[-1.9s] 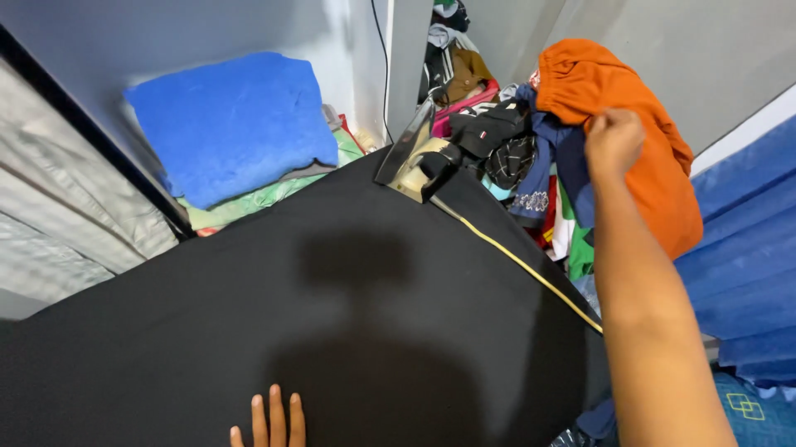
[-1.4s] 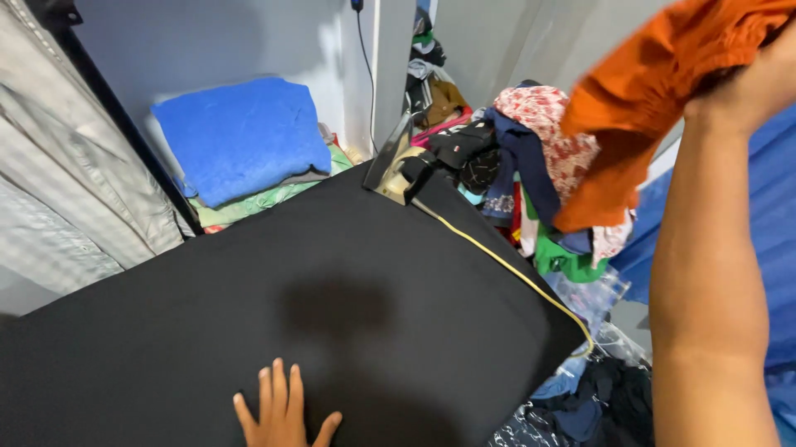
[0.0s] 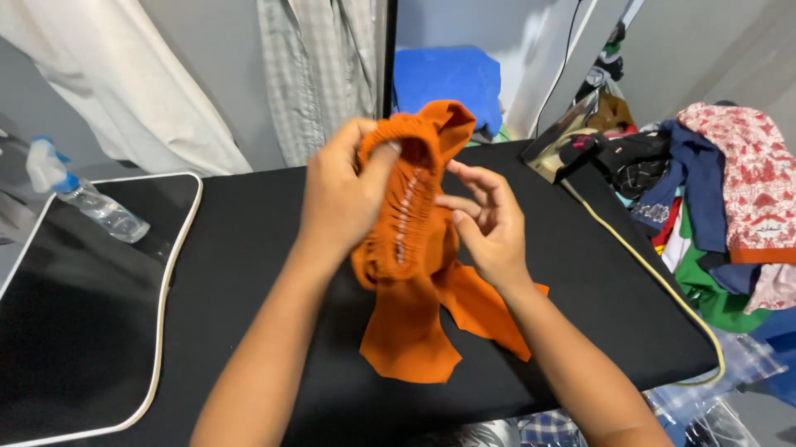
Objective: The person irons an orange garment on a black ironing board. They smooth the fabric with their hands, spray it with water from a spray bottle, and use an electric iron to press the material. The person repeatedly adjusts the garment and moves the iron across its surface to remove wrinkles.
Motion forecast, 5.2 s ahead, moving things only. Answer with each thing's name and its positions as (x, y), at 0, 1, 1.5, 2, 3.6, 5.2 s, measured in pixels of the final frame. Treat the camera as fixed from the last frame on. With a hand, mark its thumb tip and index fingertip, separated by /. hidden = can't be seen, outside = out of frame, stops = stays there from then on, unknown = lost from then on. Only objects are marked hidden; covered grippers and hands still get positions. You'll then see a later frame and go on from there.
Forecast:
orange trousers: (410, 255) (422, 263) (360, 190) (400, 192) (453, 212) (347, 126)
left hand: (394, 143)/(397, 140) (385, 201)/(406, 159) (284, 15)/(246, 36) (322, 57)/(323, 74) (480, 73)/(460, 37) unknown
right hand: (455, 213)/(465, 171) (444, 190)/(448, 161) (468, 235)/(474, 227) (546, 159)/(540, 148) (456, 110)/(522, 53) (432, 222)/(441, 214)

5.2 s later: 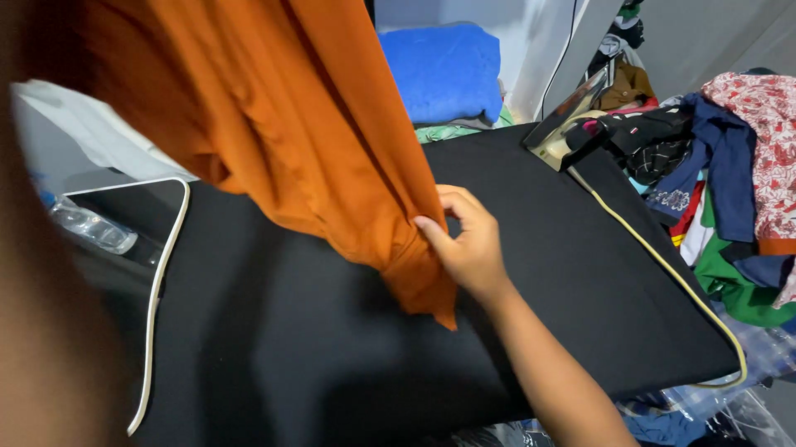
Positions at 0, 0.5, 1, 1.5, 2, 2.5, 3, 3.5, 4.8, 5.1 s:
orange trousers: (298, 130) (277, 166) (401, 269) (422, 298) (419, 299) (354, 301) (371, 313) (353, 312) (429, 296) (447, 286)
right hand: (414, 218)/(423, 209) (498, 224)/(488, 207) (548, 210)/(548, 202) (557, 272)/(574, 264) (557, 202)/(559, 187) (498, 282)/(490, 257) (559, 337)/(569, 334) (541, 317)/(549, 317) (579, 296)/(603, 310) (591, 293)/(615, 292)

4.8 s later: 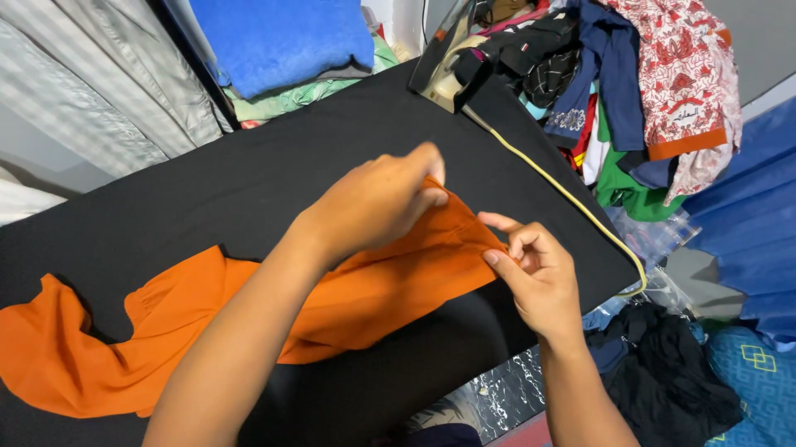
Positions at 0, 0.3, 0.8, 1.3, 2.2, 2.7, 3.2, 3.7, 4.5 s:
orange trousers: (317, 304) (337, 285) (248, 312) (287, 307) (278, 298) (228, 394) (290, 334) (288, 316) (284, 326)
left hand: (434, 198)/(427, 181) (456, 186)/(459, 140) (490, 219)/(504, 177) (245, 270)/(240, 259) (83, 329)/(71, 337) outside (222, 298)/(214, 289) (241, 293)/(208, 266) (303, 394)/(312, 389)
right hand: (486, 253)/(512, 264) (498, 245)/(521, 242) (489, 224)/(483, 230) (506, 221)/(500, 214) (568, 174)/(565, 170) (568, 169)/(572, 149) (444, 196)/(451, 194) (466, 193)/(471, 184) (482, 230)/(486, 232)

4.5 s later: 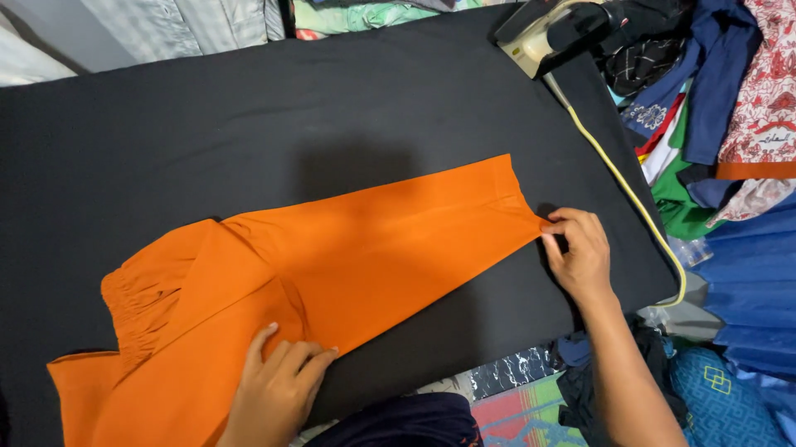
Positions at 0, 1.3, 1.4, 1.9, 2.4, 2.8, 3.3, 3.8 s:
orange trousers: (311, 279) (288, 274) (291, 276) (333, 271) (307, 295) stops
left hand: (323, 358)/(332, 354) (418, 311)/(393, 219) (417, 312)/(393, 220) (370, 321)/(319, 229) (242, 256)/(198, 218) (180, 284)/(168, 265) (137, 244)/(150, 278) (155, 256)/(149, 269)
right hand: (543, 227)/(547, 231) (471, 242)/(490, 184) (474, 244)/(494, 183) (451, 249)/(468, 187) (460, 236)/(473, 184) (465, 177)/(467, 173) (478, 173)/(473, 164) (477, 174)/(472, 164)

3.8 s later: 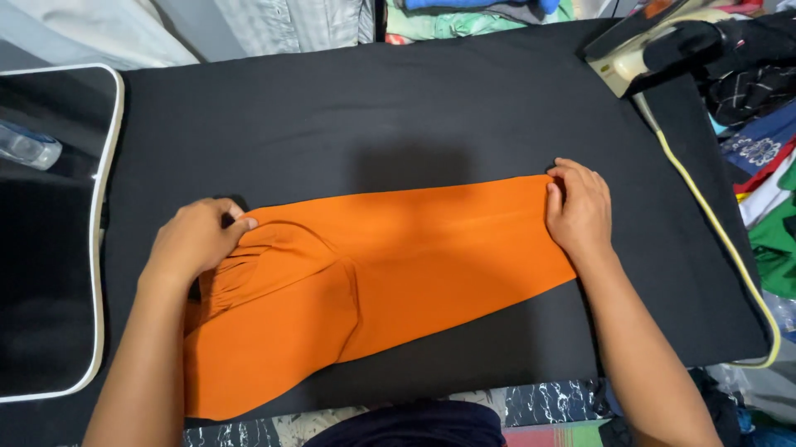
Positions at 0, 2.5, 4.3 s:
orange trousers: (367, 279) (419, 265) (419, 265)
clear spray bottle with blue collar: (27, 145) hidden (192, 87)
right hand: (554, 183)/(548, 173) (775, 255)/outside (711, 76)/(723, 78)

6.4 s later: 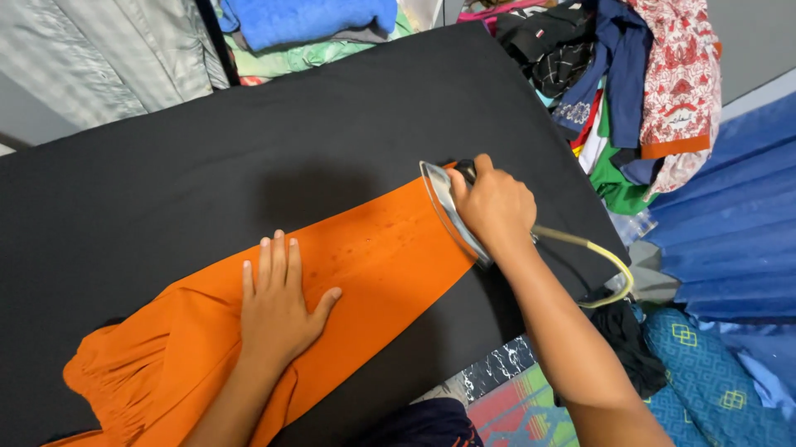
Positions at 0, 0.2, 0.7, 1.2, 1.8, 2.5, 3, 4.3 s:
electric iron with black handle: (455, 209) (456, 210) (463, 198) (460, 194) (453, 223) (447, 229) (438, 207) (432, 197)
left hand: (339, 290)/(292, 243) (340, 289)/(291, 244) (340, 294)/(287, 239) (338, 295)/(285, 239) (334, 295)/(283, 240) (345, 294)/(279, 236) (372, 266)/(338, 210) (371, 268)/(337, 210)
right hand: (449, 171)/(477, 178) (450, 174)/(478, 182) (464, 163)/(492, 175) (460, 161)/(488, 167) (442, 206)/(470, 207) (428, 221)/(453, 215) (427, 196)/(457, 190) (417, 190)/(447, 180)

